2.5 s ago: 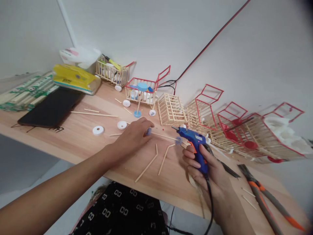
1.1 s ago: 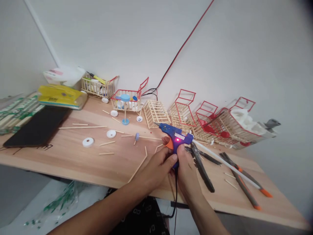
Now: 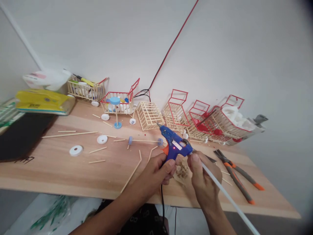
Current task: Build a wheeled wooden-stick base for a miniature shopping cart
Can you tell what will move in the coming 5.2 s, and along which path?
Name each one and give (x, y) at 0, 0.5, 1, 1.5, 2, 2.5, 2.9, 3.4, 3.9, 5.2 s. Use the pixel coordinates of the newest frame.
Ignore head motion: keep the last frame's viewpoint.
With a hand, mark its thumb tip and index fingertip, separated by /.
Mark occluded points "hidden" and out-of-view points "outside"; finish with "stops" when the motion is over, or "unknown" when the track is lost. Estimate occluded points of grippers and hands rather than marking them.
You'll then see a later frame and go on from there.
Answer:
blue hot glue gun: (174, 144) (170, 143) (173, 145) (172, 146) (169, 141) (166, 139) (163, 141) (162, 144) (165, 146) (167, 136)
stick axle with two blue wheels: (145, 141) (145, 141) (145, 141) (145, 141) (145, 141) (145, 141) (145, 141) (145, 141) (142, 141) (152, 142)
left hand: (177, 160)/(173, 170) (172, 158)/(171, 167) (175, 161)/(174, 166) (174, 161)/(176, 163) (174, 156)/(174, 163) (172, 159)/(174, 158) (172, 163)/(175, 153) (170, 184)/(173, 162) (127, 149)/(128, 141) (137, 137)/(143, 136)
right hand: (192, 156)/(192, 171) (188, 161)/(187, 163) (196, 167)/(198, 175) (191, 163)/(194, 178) (244, 144)/(225, 139) (167, 153)/(167, 159) (162, 150)/(168, 160) (162, 151)/(167, 163) (164, 153)/(161, 161) (167, 136)/(176, 149)

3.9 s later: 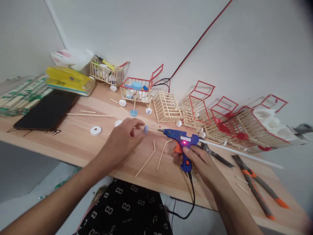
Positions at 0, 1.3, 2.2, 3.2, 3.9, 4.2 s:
blue hot glue gun: (183, 140) (187, 130) (191, 136) (187, 137) stops
stick axle with two blue wheels: (157, 132) (167, 134) (159, 133) stops
left hand: (145, 136)/(145, 129) (155, 127)/(161, 127) (153, 135)/(153, 129) (156, 134)/(152, 130) stops
right hand: (182, 147)/(177, 155) (188, 130)/(195, 146) (192, 142)/(192, 157) (187, 145)/(183, 150) stops

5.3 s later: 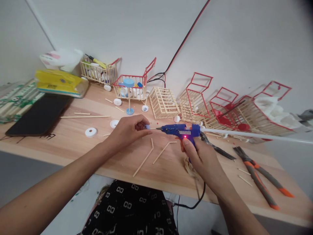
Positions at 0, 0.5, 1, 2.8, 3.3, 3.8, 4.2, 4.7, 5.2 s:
blue hot glue gun: (184, 132) (184, 132) (183, 131) hidden hidden (262, 167) stops
stick axle with two blue wheels: (156, 129) (156, 129) (156, 128) (162, 126) (162, 128) (162, 126) (160, 124) stops
bent wooden stick: (144, 160) (144, 160) (144, 160) (144, 160) (144, 160) (144, 160) (140, 166) (157, 166) (165, 149)
left hand: (152, 131)/(148, 127) (151, 131)/(148, 127) (150, 131)/(148, 127) (150, 129)/(147, 123) (150, 130)/(147, 124) (150, 129)/(147, 124) (147, 127)/(145, 121) stops

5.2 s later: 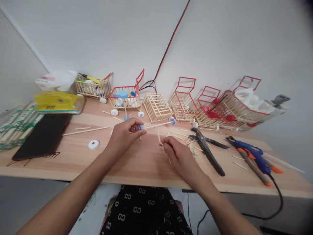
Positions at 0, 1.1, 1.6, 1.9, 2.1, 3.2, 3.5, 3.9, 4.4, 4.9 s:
bent wooden stick: (164, 149) (161, 137) (161, 138) (160, 138) (161, 138) (161, 138) (161, 138) (160, 139) (160, 139) (161, 142)
right hand: (164, 145)/(162, 148) (158, 139)/(156, 143) (158, 139)/(156, 143) (158, 139)/(156, 143) (158, 139)/(156, 143) (158, 140)/(156, 143) (157, 141)/(156, 144) (158, 140)/(156, 144) (156, 140)/(155, 141) (159, 138)/(155, 141)

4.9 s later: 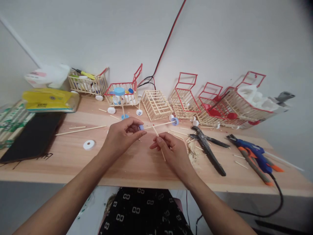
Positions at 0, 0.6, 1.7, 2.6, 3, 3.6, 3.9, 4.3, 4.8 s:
stick axle with two blue wheels: (158, 125) (157, 125) (155, 134) (155, 138) stops
bent wooden stick: (160, 142) (159, 142) (156, 154) (156, 156) (156, 157) (153, 158) (152, 157) (151, 159) (150, 159)
left hand: (145, 132)/(143, 126) (145, 132)/(142, 125) (140, 138)/(139, 133) (140, 141)/(138, 135) (144, 142)/(145, 136) (142, 140)/(144, 143) stops
right hand: (158, 138)/(154, 141) (157, 138)/(154, 139) (153, 142)/(149, 147) (153, 145)/(149, 150) (153, 144)/(150, 151) (153, 144)/(150, 152) (152, 144)/(148, 151) (152, 143)/(147, 152) (152, 143)/(148, 154)

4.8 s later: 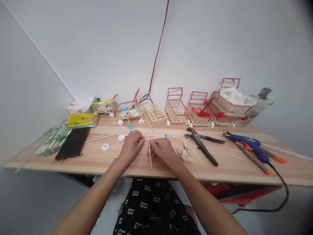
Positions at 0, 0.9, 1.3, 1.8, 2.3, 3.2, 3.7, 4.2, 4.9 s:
stick axle with two blue wheels: (154, 138) (147, 139) (148, 139) (148, 138) (148, 138) (153, 134) (154, 130) (154, 130) (150, 130)
bent wooden stick: (150, 155) (149, 155) (151, 155) (152, 154) (151, 155) (150, 152) (156, 147) (155, 145) (149, 136)
left hand: (142, 140)/(144, 143) (144, 140)/(145, 141) (142, 140)/(143, 142) (142, 139)/(143, 143) (142, 140)/(143, 143) (142, 137)/(144, 140) (143, 134)/(145, 136) (143, 134)/(145, 134) (142, 133)/(144, 130)
right hand: (151, 142)/(149, 151) (149, 142)/(148, 139) (151, 142)/(150, 143) (151, 141)/(150, 144) (152, 143)/(151, 146) (152, 139)/(150, 142) (148, 138)/(148, 143) stops

